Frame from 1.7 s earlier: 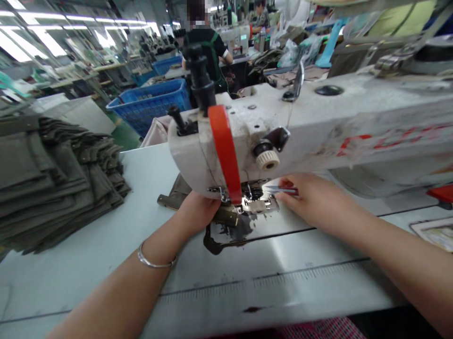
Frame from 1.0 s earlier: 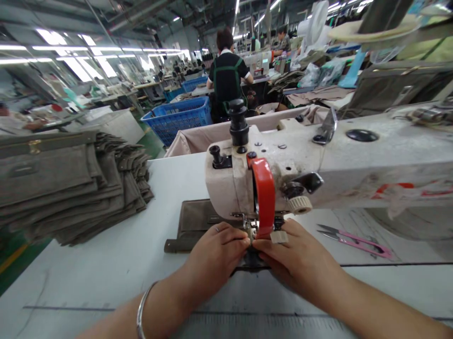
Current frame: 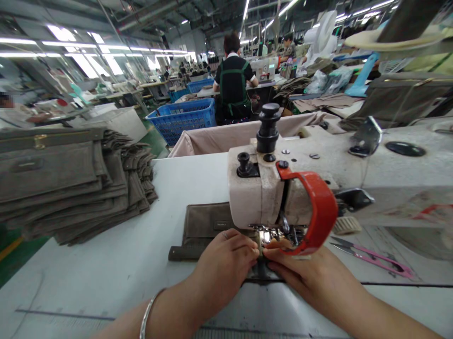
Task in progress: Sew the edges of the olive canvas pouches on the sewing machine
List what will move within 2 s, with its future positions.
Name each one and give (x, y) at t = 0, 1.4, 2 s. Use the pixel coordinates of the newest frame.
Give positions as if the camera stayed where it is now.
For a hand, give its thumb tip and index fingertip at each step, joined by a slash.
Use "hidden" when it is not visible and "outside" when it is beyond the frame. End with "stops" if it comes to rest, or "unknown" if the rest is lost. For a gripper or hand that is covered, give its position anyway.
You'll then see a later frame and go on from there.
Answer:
olive canvas pouch: (223, 235) (227, 225) (227, 225)
left hand: (261, 255)/(265, 259) (256, 241)/(258, 242) (255, 239)/(260, 240)
right hand: (276, 263)/(263, 257) (277, 246)/(261, 238) (275, 245)/(262, 238)

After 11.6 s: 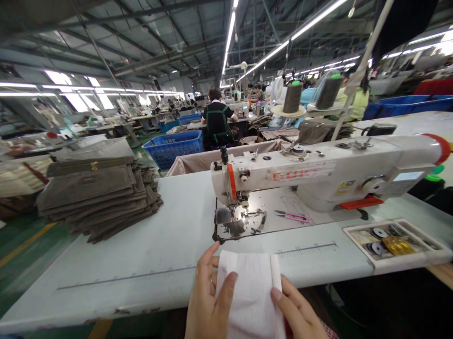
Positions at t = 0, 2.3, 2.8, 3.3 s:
white tissue: (249, 294) (209, 317) (240, 300) (261, 288)
right hand: (275, 287)/(256, 277) outside/(206, 318) unknown

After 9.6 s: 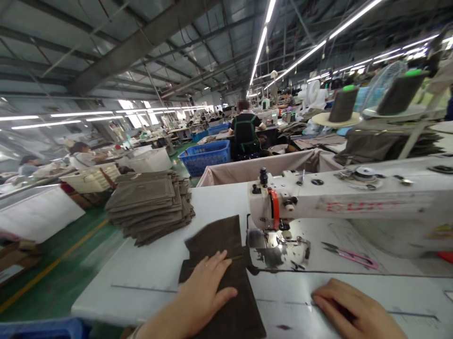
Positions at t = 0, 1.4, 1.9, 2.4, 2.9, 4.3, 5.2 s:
olive canvas pouch: (223, 273) outside (230, 334) (242, 250) stops
left hand: (231, 289)/(230, 263) (248, 298)/(248, 291) (248, 278)/(247, 284) unknown
right hand: (321, 305)/(316, 307) (286, 318)/(297, 338) (278, 330)/(250, 312) (273, 255)/(265, 253) (277, 262)/(265, 254) (296, 260)/(276, 256) (279, 281)/(272, 282)

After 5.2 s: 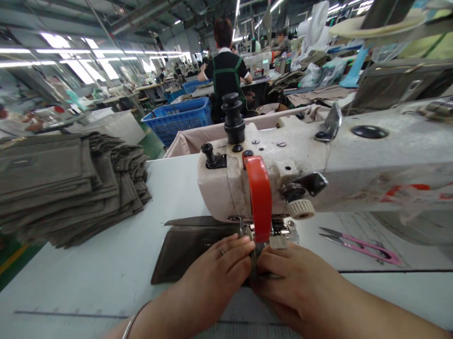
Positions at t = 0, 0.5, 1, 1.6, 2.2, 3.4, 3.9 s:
olive canvas pouch: (209, 251) (211, 238) (211, 239) (211, 239) (211, 240) (209, 238) (214, 228)
left hand: (239, 271)/(256, 263) (245, 264)/(257, 257) (249, 268)/(257, 269) (240, 257)/(249, 267) (242, 257)/(248, 252) (251, 261)/(259, 251) (248, 248)/(255, 245)
right hand: (259, 293)/(250, 294) (261, 283)/(250, 284) (272, 276)/(262, 281) (261, 266)/(252, 262) (259, 262)/(251, 264) (260, 280)/(252, 279) (260, 276)/(251, 274)

